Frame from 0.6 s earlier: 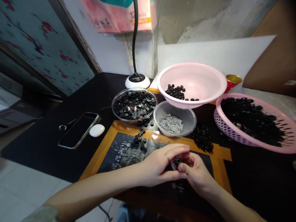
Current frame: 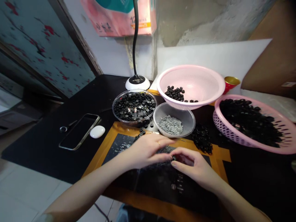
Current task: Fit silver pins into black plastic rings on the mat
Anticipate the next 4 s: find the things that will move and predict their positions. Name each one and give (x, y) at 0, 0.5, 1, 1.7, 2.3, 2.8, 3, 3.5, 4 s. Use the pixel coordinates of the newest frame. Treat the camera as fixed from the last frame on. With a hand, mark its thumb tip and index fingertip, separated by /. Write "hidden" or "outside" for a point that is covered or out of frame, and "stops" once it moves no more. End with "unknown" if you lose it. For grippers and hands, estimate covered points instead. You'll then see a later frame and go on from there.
black plastic ring assembly: (174, 158) (171, 153) (171, 153) hidden hidden hidden hidden hidden hidden
black plastic ring: hidden hidden (164, 146) (172, 157) (172, 157) (172, 151) stops
left hand: (172, 158)/(177, 144) (143, 132)/(143, 134) (166, 150)/(169, 144) (174, 167)/(172, 156) (174, 164)/(173, 157) (173, 155)/(169, 148) (174, 157)/(170, 151) (174, 157)/(171, 150) (173, 156)/(173, 149)
right hand: (171, 163)/(168, 157) (185, 142)/(181, 139) (181, 148)/(175, 145) (177, 158)/(178, 160) (175, 159)/(177, 162) (190, 136)/(188, 136) (188, 134)/(186, 130) (183, 140)/(180, 136) (181, 154)/(179, 147)

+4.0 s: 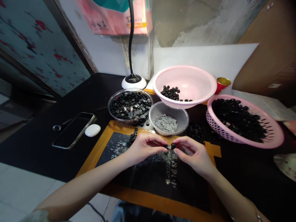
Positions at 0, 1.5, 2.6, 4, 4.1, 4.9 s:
black plastic ring: (166, 147) (167, 149) (166, 155) (167, 155) (167, 155) (167, 144)
black plastic cap: (173, 146) (170, 149) (169, 156) hidden hidden hidden
left hand: (167, 152)/(167, 145) (168, 155)/(167, 147) (167, 161)/(166, 155) (174, 164)/(182, 148) (174, 163)/(182, 148) (147, 129)/(150, 127)
right hand: (175, 150)/(173, 144) (173, 155)/(171, 148) (169, 157)/(162, 152) (170, 156)/(164, 152) (169, 156)/(164, 152) (179, 144)/(176, 144)

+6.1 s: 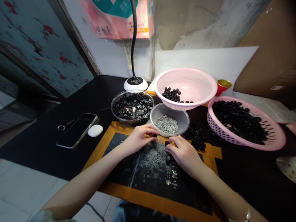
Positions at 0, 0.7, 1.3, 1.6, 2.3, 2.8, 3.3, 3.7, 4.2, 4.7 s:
black plastic ring: (155, 136) (158, 141) (159, 142) (161, 144) (165, 147) (166, 150) (166, 149) (166, 149) (166, 146) (167, 147)
left hand: (157, 138)/(161, 135) (160, 145)/(164, 141) (160, 146)/(164, 143) (163, 150)/(165, 143) (165, 153)/(167, 146) (167, 156)/(168, 149) (167, 154)/(167, 149) (168, 154)/(167, 150) (166, 150)/(166, 145) (166, 152)/(168, 146)
right hand: (168, 147)/(168, 149) (169, 148)/(167, 147) (169, 150)/(167, 151) (173, 146)/(170, 146) (175, 146)/(173, 144) (172, 152)/(170, 150) (172, 152)/(170, 151) (170, 150)/(169, 151) (186, 138)/(185, 135) (179, 146)/(179, 140)

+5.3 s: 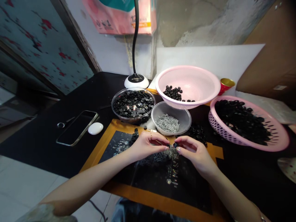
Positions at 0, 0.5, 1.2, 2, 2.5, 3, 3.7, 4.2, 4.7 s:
black plastic ring: (169, 145) (169, 148) (171, 150) (170, 149) (171, 153) (170, 156) (171, 157) (176, 144) (174, 145)
left hand: (168, 150)/(170, 144) (169, 153)/(169, 146) (169, 155)/(170, 151) (168, 153)/(169, 149) (168, 155)/(170, 153) (169, 157)/(170, 157) (179, 171)/(190, 149) (157, 133)/(158, 132) (151, 131)/(153, 131)
right hand: (176, 148)/(175, 142) (172, 152)/(172, 146) (172, 156)/(173, 149) (172, 155)/(172, 147) (171, 156)/(167, 152) (170, 160)/(170, 158) (172, 162)/(171, 156) (174, 148)/(173, 145) (172, 148)/(168, 147)

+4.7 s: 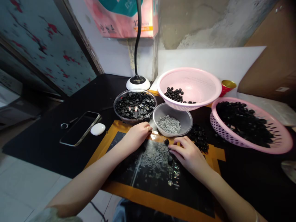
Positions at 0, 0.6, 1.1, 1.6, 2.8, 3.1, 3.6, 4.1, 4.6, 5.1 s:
black plastic ring: hidden (163, 145) hidden hidden (166, 147) (168, 148) (167, 152) (168, 155) hidden hidden
silver pin: hidden (171, 148) (170, 150) (170, 150) (175, 149) (175, 148) (176, 149) (171, 155) hidden hidden
left hand: (152, 132)/(155, 132) (163, 148)/(167, 145) (166, 148)/(169, 147) (166, 148)/(168, 148) (168, 153)/(169, 145) (169, 154)/(169, 148) (172, 162)/(170, 146) (173, 163)/(171, 153) (171, 159)/(172, 158) (173, 161)/(174, 159)
right hand: (173, 149)/(169, 148) (175, 151)/(174, 152) (174, 154)/(171, 153) (173, 153)/(170, 152) (177, 150)/(178, 148) (177, 149)/(177, 144) (175, 151)/(179, 151) (173, 154)/(174, 158) (174, 157)/(173, 162) (169, 158)/(176, 164)

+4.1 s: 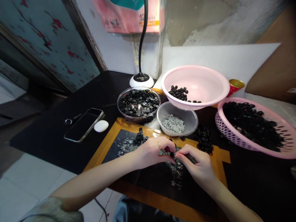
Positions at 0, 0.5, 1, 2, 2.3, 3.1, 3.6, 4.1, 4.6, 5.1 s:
black plastic ring: (173, 155) hidden hidden (175, 147) (175, 145) (176, 148) stops
black plastic cap: hidden hidden hidden (192, 144) (186, 145) (181, 148) stops
left hand: (177, 163)/(175, 153) (175, 159)/(176, 158) (177, 162)/(178, 159) (175, 151)/(176, 144) (175, 150)/(177, 142) (176, 153)/(176, 146) stops
right hand: (177, 154)/(178, 158) (178, 158)/(177, 162) (173, 158)/(180, 164) (192, 147)/(193, 144) (185, 149)/(187, 145) (183, 152)/(183, 143) (181, 154)/(181, 144) stops

